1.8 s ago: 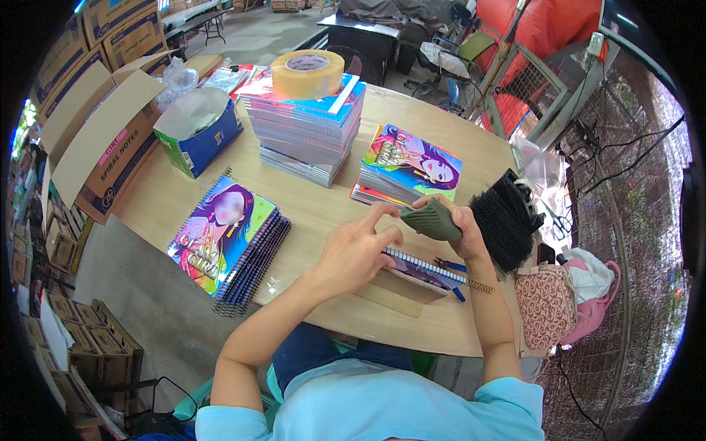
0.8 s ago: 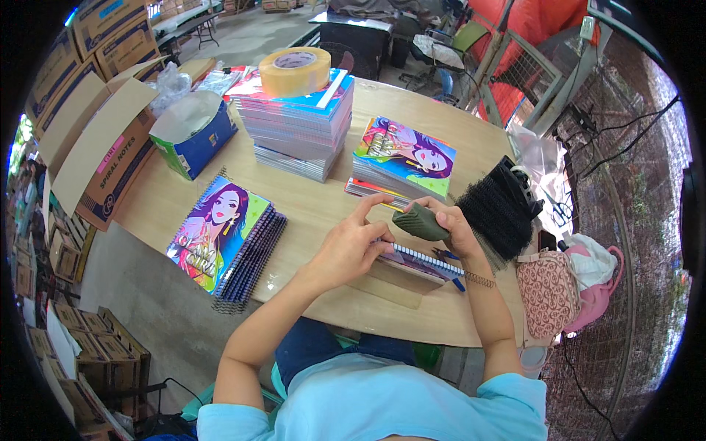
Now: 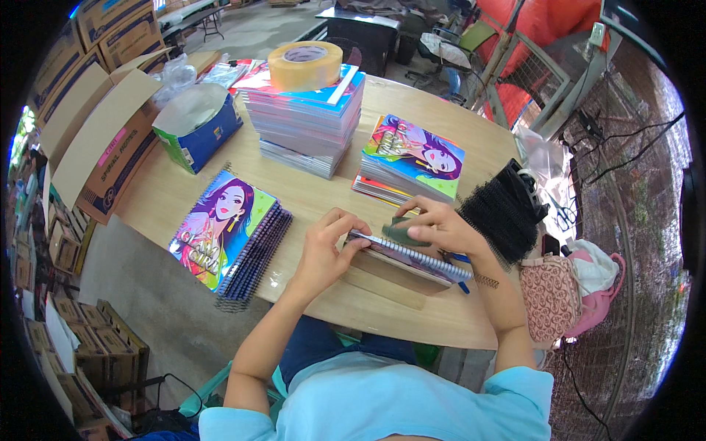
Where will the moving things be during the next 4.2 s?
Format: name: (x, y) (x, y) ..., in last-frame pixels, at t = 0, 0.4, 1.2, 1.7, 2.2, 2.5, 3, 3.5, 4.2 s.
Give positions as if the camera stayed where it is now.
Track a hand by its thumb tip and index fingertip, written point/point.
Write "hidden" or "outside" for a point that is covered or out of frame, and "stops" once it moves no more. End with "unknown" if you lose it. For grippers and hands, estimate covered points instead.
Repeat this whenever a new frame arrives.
dark green rubber pad: (405, 233) (390, 226) (382, 215) stops
blue-handled pliers: (457, 271) (457, 271) (472, 224) (480, 192) (373, 202) (371, 195) (456, 199) (445, 276) (467, 272)
notebook with purple-haired girl cover: (408, 258) (409, 256) (405, 258) (404, 255) (408, 257) (406, 255) (403, 256) (217, 226) (223, 231)
black spiral coil: (421, 257) (413, 252) (408, 249) (408, 249) (408, 249) (408, 249) (408, 245) hidden hidden
brown slotted notebook stand: (392, 280) (392, 280) (392, 280) (392, 280) (392, 280) (392, 280) (392, 280) (392, 280) (395, 263)
left hand: (363, 244)/(364, 231) (362, 240)/(361, 215) (380, 235)/(370, 228) (370, 236)/(368, 216) (370, 240)/(360, 195) (369, 238)/(359, 192) (367, 226)/(362, 215) (279, 188)/(274, 182) (383, 143)/(377, 134)
right hand: (419, 230)/(402, 230) (401, 222)/(390, 222) (460, 268)/(461, 251) (470, 203)/(474, 170) (393, 223)/(380, 211) (392, 219)/(381, 209) (451, 210)/(448, 197) (462, 273)/(459, 253) (439, 283)/(454, 255)

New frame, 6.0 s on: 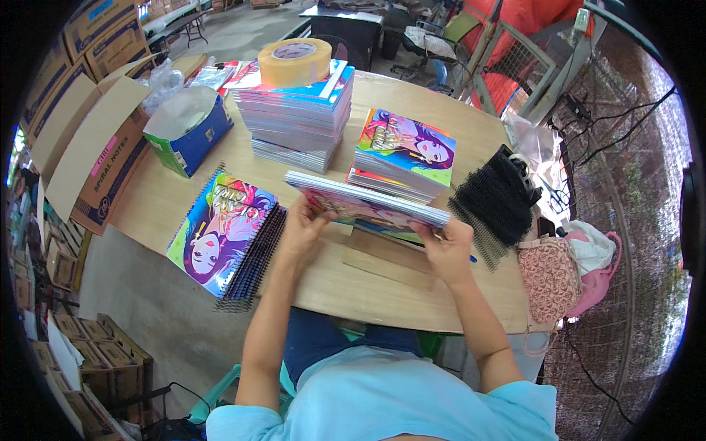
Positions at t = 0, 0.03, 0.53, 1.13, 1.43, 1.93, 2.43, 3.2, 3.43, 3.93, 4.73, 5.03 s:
dark green rubber pad: (377, 206) (377, 206) (377, 206) (377, 206) (377, 206) (377, 206) (377, 206) (459, 228) (449, 236) (426, 218) (394, 214) (399, 201)
notebook with purple-haired girl cover: (367, 209) (376, 211) (389, 235) (378, 230) (378, 230) (376, 231) (380, 239) (392, 236) (390, 236) (403, 234) (407, 243) (403, 240)
black spiral coil: hidden hidden (473, 233) (481, 244) (474, 244) (469, 254) (484, 274) (467, 263) (452, 260) (433, 241) (419, 239) (409, 230)
left hand: (336, 213)/(330, 196) (341, 216)/(336, 198) (352, 237)/(333, 206) (439, 245)/(443, 236) (439, 245)/(443, 239) (438, 250)/(444, 239) (452, 263)/(449, 254) (418, 248)/(416, 236) (416, 247)/(412, 229) (394, 234)/(368, 206) (385, 237)/(363, 204) (355, 226)/(347, 207)
right hand: (416, 224)/(418, 213) (423, 227)/(424, 217) (449, 228)/(453, 222) (468, 239)/(464, 227) (459, 244)/(458, 232) (450, 257)/(452, 240) (396, 218)/(393, 203) (452, 243)/(436, 230) (448, 240)/(430, 227) (450, 229)/(427, 219) (418, 220)/(399, 211) (407, 207)/(390, 199)

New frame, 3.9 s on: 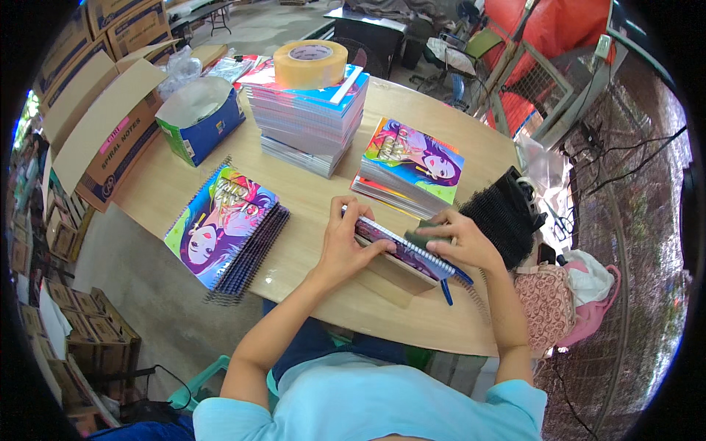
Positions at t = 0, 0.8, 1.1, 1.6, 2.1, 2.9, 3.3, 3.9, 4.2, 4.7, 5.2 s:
dark green rubber pad: (426, 235) (394, 227) (400, 215) (371, 216) stops
blue-handled pliers: (449, 283) (449, 283) (449, 283) (449, 283) (464, 226) (400, 217) (458, 267) (457, 275) stops
notebook with purple-haired girl cover: (400, 248) (405, 258) (402, 254) (402, 252) (403, 250) (401, 250) (383, 202) (229, 218) (218, 221) stops
notebook with purple-haired girl cover: (414, 158) (414, 158) (414, 158) (414, 158) (414, 158) (414, 158) (414, 158) (414, 158) (414, 158) (418, 157) (368, 200)
black spiral coil: (430, 258) (416, 255) (407, 245) (407, 245) (407, 245) (404, 243) (383, 168) hidden hidden hidden hidden
brown slotted notebook stand: (388, 275) (388, 275) (388, 275) (388, 275) (388, 275) (388, 275) (388, 275) (365, 270) (374, 262) stops
left hand: (392, 247)/(369, 216) (382, 249)/(365, 214) (354, 235)/(349, 215) (357, 235)/(347, 208) (360, 230)/(358, 211) (362, 226)/(344, 191) (337, 192)/(349, 173) (196, 193)/(197, 187) (243, 181)/(235, 152) (374, 139)/(370, 136) (313, 207)/(302, 172)
right hand: (449, 248)/(427, 236) (417, 236)/(400, 225) (407, 222)/(392, 212) (413, 231)/(409, 211) (455, 232)/(461, 205) (401, 223)/(405, 207) (449, 274)/(462, 256) (423, 274)/(428, 247) (422, 269)/(428, 238) (450, 264)/(464, 234) (417, 213)/(425, 197)

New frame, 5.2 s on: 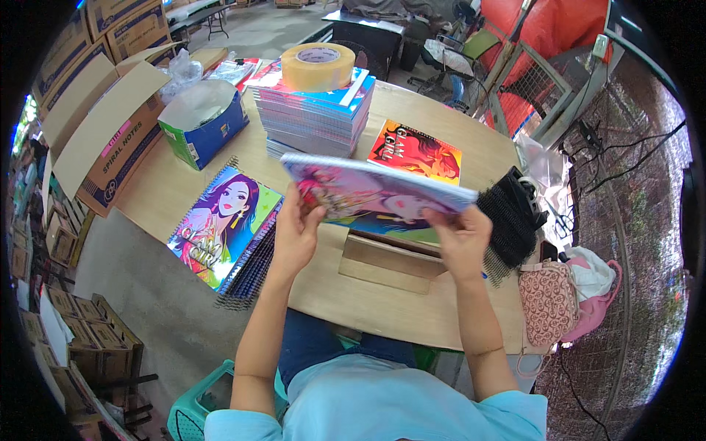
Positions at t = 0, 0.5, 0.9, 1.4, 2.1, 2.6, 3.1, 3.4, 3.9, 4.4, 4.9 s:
dark green rubber pad: (379, 217) (379, 217) (379, 217) (379, 217) (379, 217) (379, 217) (379, 217) (379, 217) (379, 217) (379, 217) (481, 249)
notebook with purple-haired girl cover: (377, 201) (349, 211) (345, 214) (419, 239) (399, 236) (397, 238) (400, 236) (400, 236) (397, 241) (395, 248) (409, 248)
black spiral coil: hidden hidden hidden hidden hidden (480, 238) (484, 238) (477, 259) (472, 272) (463, 294) (459, 281)
left hand: (323, 209)/(312, 174) (306, 218)/(300, 192) (302, 218)/(296, 193) (366, 242)/(348, 205) (440, 255)/(453, 238) (440, 259)/(445, 253) (443, 254)/(444, 251) (443, 255)/(443, 251) (442, 264)/(445, 258) (449, 286)/(451, 274) (428, 267)/(429, 257)
right hand: (426, 213)/(434, 197) (400, 219)/(403, 210) (398, 222)/(397, 210) (448, 259)/(447, 241) (459, 241)/(466, 237) (482, 230)/(479, 218) (483, 236)/(477, 222) (462, 255)/(456, 245) (455, 270)/(456, 259) (432, 233)/(432, 206) (473, 262)/(451, 249)

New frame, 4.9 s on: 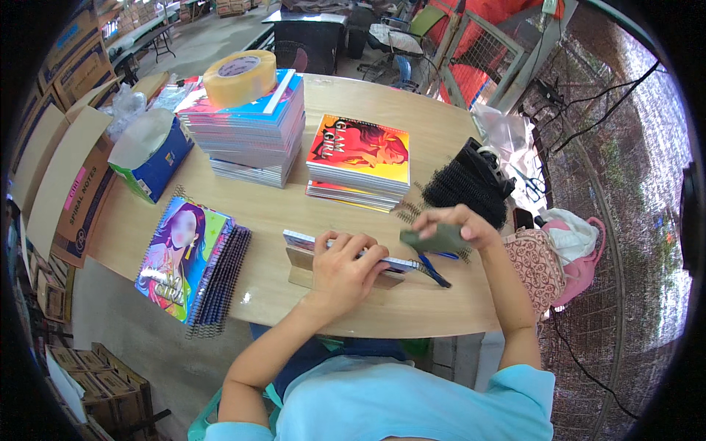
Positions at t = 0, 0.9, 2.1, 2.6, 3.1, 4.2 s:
dark green rubber pad: (435, 238) (403, 233) (352, 217) (340, 231) (320, 210) (316, 217)
blue-handled pliers: (432, 263) (432, 263) (432, 263) (432, 263) (432, 263) (331, 194)
black spiral coil: (425, 270) (427, 275) (386, 253) (362, 250) (366, 244) (371, 243)
left hand: (385, 264)/(383, 253) (384, 267)/(382, 247) (343, 252)/(317, 214) (304, 242)/(293, 221) (308, 244)/(281, 209) (317, 235)/(299, 206)
right hand: (432, 251)/(408, 239) (413, 247)/(395, 235) (370, 216)/(350, 216) (345, 224)/(335, 215) (336, 211)/(335, 203) (330, 226)/(318, 209)

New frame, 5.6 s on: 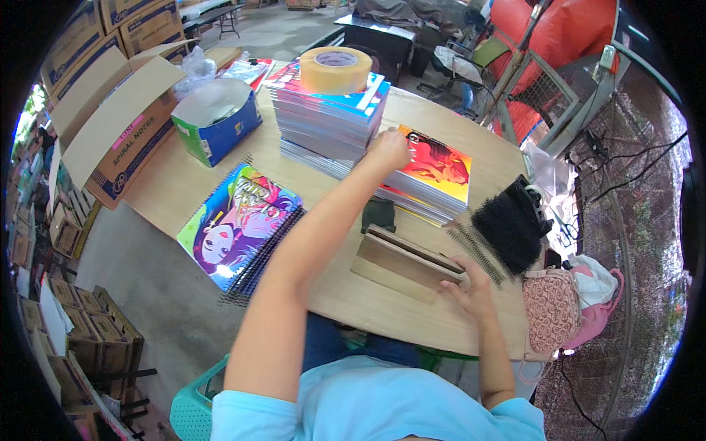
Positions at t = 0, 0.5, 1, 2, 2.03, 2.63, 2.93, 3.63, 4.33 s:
dark green rubber pad: (378, 215) (378, 215) (378, 215) (378, 215) (378, 215) (378, 215) (378, 215) (378, 215) (463, 265)
red and orange Glam Girl notebook: (430, 163) (473, 156) (377, 218) (397, 247) (397, 248) (399, 247) (401, 246) (399, 258) (409, 258)
black spiral coil: hidden hidden hidden (483, 244) (484, 246) (480, 271) (484, 278) (482, 306) (457, 290)
brown slotted notebook stand: (406, 266) (421, 264) stops
left hand: (402, 155)/(391, 145) (412, 156)/(408, 135) (343, 219)/(338, 195) (451, 265)/(451, 257) (450, 266)/(450, 259) (450, 269)/(448, 263) (451, 266)/(451, 260) (452, 298)/(463, 282) (433, 281)/(435, 270)
right hand: (442, 285)/(451, 259) (494, 222)/(519, 198) (413, 239)/(418, 224) (480, 251)/(479, 238) (480, 256)/(478, 241) (464, 275)/(464, 267) (463, 278)/(464, 267) (405, 228)/(405, 200) (465, 287)/(449, 266)

